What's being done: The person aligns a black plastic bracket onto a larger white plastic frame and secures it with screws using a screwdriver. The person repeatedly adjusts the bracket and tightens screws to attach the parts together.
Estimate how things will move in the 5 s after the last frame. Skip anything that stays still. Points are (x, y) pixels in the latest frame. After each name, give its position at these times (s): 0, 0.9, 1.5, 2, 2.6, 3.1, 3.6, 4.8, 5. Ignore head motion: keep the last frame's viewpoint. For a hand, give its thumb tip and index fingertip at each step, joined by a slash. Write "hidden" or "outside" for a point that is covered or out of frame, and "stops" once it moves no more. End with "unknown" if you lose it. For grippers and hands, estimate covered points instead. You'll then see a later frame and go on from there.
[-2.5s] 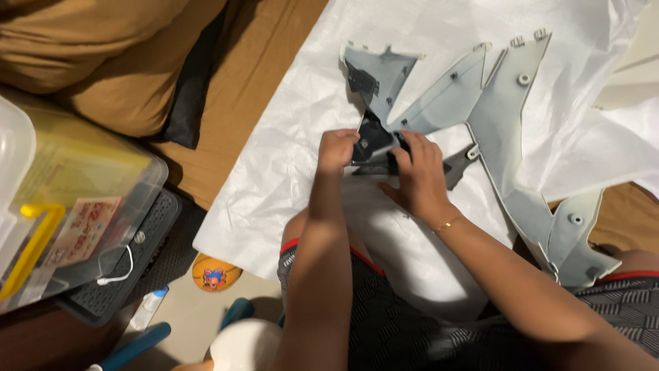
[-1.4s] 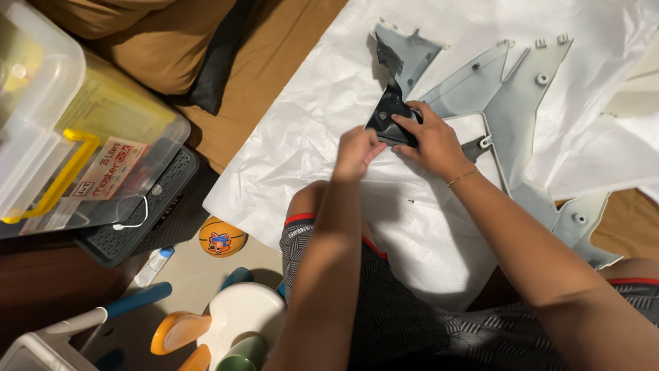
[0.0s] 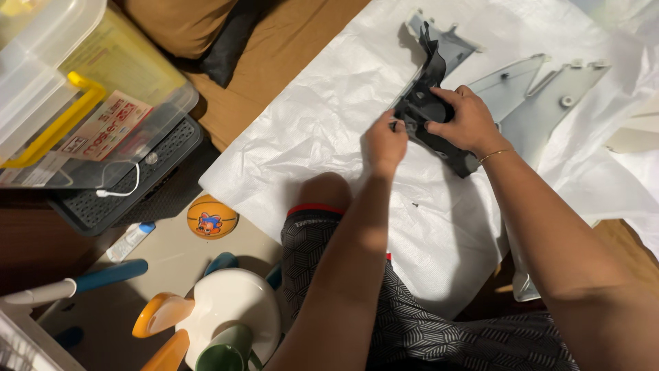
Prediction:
black plastic bracket: (424, 103) (433, 116) (442, 112) (439, 197) (412, 224) (412, 224) (412, 224) (459, 160) (490, 105)
large white plastic frame: (520, 115) (529, 131) (529, 130) (533, 135) (529, 138) (530, 139) (534, 141) (531, 140) (542, 139)
left hand: (399, 123)/(394, 114) (410, 127)/(391, 115) (407, 125)/(388, 120) (409, 123)/(402, 117) (403, 136)/(403, 123) (391, 135)/(402, 124) (400, 134)/(407, 121) (403, 131)/(403, 112) (410, 127)/(404, 107)
right hand: (430, 130)/(433, 91) (420, 168)/(442, 118) (428, 161)/(454, 119) (438, 239)/(457, 201) (424, 175)/(428, 155) (415, 152)/(413, 130) (415, 153)/(414, 128) (485, 184)/(475, 184) (490, 116)/(487, 121)

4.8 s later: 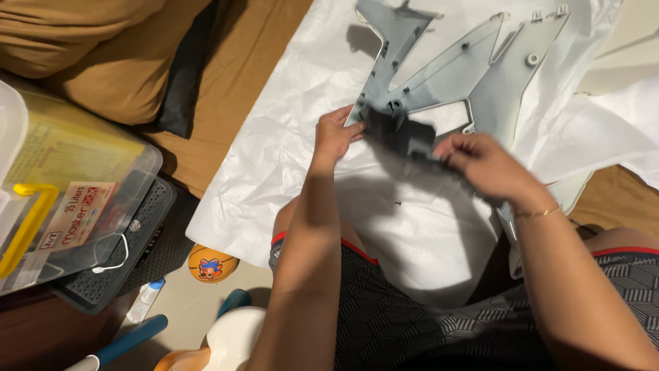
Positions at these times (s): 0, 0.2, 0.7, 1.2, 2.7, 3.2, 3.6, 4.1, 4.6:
black plastic bracket: (412, 142) (420, 82) (363, 84) (369, 88) (367, 99) (366, 101) stops
left hand: (362, 123)/(358, 103) (366, 117)/(356, 99) (365, 114)/(360, 102) (365, 115)/(357, 97) (362, 122)/(353, 113) (348, 125)/(352, 115) (355, 119)/(358, 114) (357, 115)/(357, 116) (357, 116)/(353, 117)
right hand: (449, 156)/(440, 159) (430, 89)/(430, 94) (377, 75)/(381, 76) (385, 76)/(388, 76) (376, 82)/(382, 82) (376, 86)/(382, 87) (374, 87)/(379, 86) (370, 88)/(378, 89) (369, 77)/(371, 72)

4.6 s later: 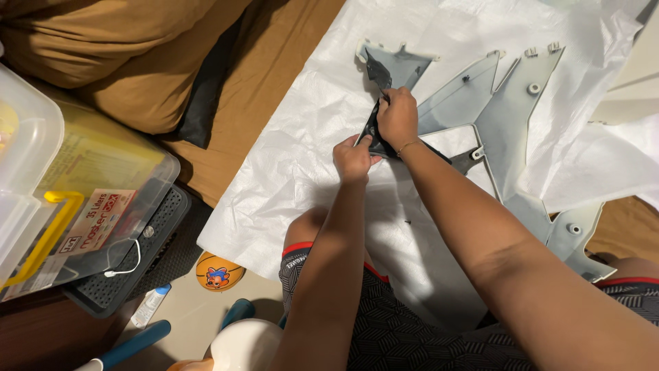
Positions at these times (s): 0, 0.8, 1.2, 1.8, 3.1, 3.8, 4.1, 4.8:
left hand: (368, 134)/(364, 135) (368, 135)/(367, 135) (365, 142)/(367, 136) (375, 149)/(355, 120) (376, 148)/(360, 125) (375, 152)/(369, 135) (375, 153)/(369, 128) (368, 135)/(371, 137)
right hand: (381, 97)/(383, 93) (377, 110)/(388, 108) (376, 113)/(388, 113) (378, 107)/(390, 110) (380, 108)/(394, 115) (381, 112)/(394, 117) (382, 112)/(398, 121) (380, 115)/(395, 114)

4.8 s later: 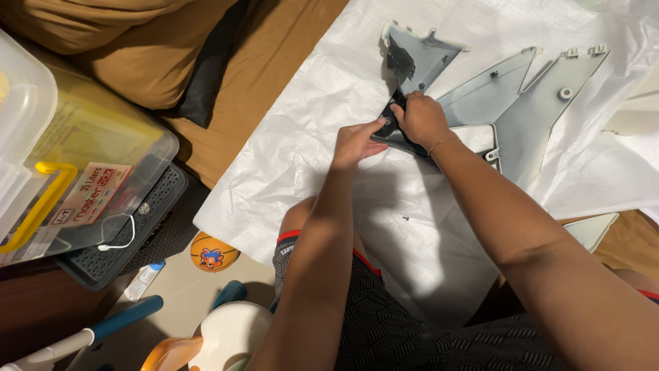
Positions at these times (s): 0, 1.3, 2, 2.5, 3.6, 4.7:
black plastic bracket: (391, 117) (406, 156) (406, 160) (409, 159) (411, 163) (406, 157)
large white plastic frame: (517, 122) (524, 133) (524, 141) (526, 147) (521, 144) (522, 143)
small dark screw: (405, 218) (405, 218) (405, 218) (405, 218) hidden (412, 168)
left hand: (380, 128)/(383, 131) (399, 177)/(400, 177) (402, 175)/(401, 181) (404, 168)/(402, 179) (398, 162)/(397, 172) (401, 162)/(402, 174)
right hand: (394, 108)/(409, 109) (410, 156)/(416, 147) (409, 165)/(417, 154) (408, 166)/(414, 153) (402, 221)/(400, 213) (416, 172)/(417, 166)

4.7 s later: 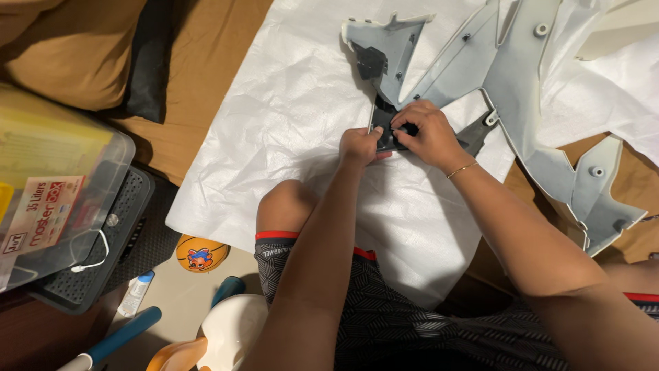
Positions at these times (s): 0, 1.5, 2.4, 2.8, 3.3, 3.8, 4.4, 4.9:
black plastic bracket: (385, 120) (374, 117) (378, 113) (376, 110) (375, 109) (382, 112) (393, 125) (360, 127)
large white plastic frame: (507, 82) (497, 82) (501, 79) (500, 82) (499, 81) (504, 80) (519, 91) (475, 67)
small dark screw: (392, 131) (375, 130) (376, 125) hidden hidden hidden hidden hidden
left hand: (380, 126)/(384, 139) (381, 131)/(373, 116) (374, 136)/(370, 122) (373, 137)/(369, 123) (373, 138)/(371, 121) (374, 137)/(372, 122) (377, 136)/(379, 122) (347, 139)/(351, 128)
right hand: (398, 134)/(398, 127) (382, 131)/(382, 126) (387, 132)/(382, 124) (377, 131)/(378, 126) (374, 129)/(375, 125) (383, 143)/(377, 128) (566, 137)/(571, 122) outside

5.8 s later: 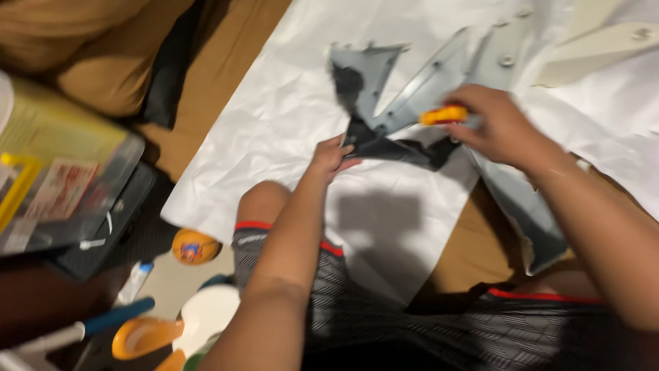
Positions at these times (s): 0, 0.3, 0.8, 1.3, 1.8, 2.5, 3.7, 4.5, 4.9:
black plastic bracket: (366, 139) (371, 135) (383, 132) (384, 133) (384, 132) (383, 136) (378, 137) stops
large white plastic frame: (479, 88) (466, 100) (469, 93) (472, 92) (472, 91) (472, 94) stops
stubby orange screwdriver: (443, 115) (330, 120) (341, 110) (344, 112) (346, 110) (346, 114) hidden (342, 113) (348, 111)
left hand: (352, 147)/(353, 134) (356, 140)/(351, 128) (365, 138)/(362, 124) (368, 138)/(364, 124) (367, 137)/(364, 123) (367, 139)/(365, 125) (364, 138)/(365, 127) stops
right hand: (449, 130)/(450, 105) (360, 126)/(346, 111) (373, 117)/(362, 105) (376, 118)/(363, 104) (368, 120)/(369, 103) (367, 122)/(373, 109) (362, 120)/(373, 103) (363, 122)/(369, 106) (358, 123)/(380, 113)

